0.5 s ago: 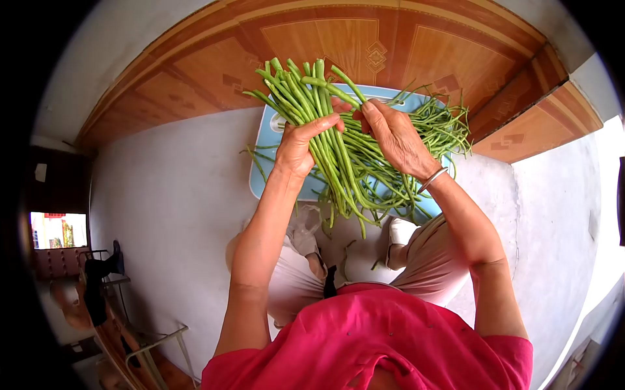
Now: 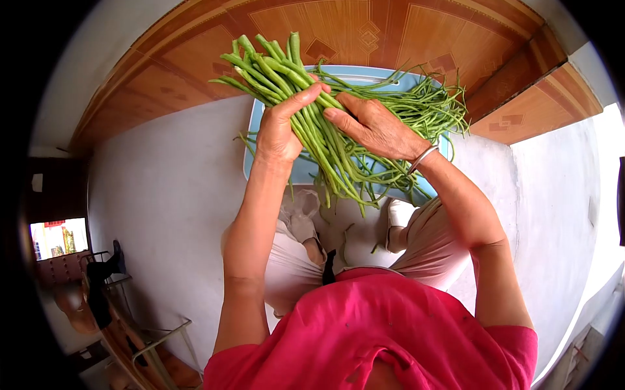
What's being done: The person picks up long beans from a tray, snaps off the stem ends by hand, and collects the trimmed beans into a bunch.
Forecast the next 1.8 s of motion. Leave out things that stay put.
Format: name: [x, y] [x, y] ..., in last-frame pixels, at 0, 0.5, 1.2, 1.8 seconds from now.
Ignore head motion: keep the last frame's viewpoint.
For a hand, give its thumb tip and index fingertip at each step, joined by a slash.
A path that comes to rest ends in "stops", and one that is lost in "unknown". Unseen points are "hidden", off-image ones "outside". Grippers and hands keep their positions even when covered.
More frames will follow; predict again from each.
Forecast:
bunch of long green beans: [308, 122] [222, 39] outside [58, 110]
right hand: [329, 113]/[344, 117] [408, 92]/[403, 107] [470, 143]/[458, 153] [478, 164]/[463, 121]

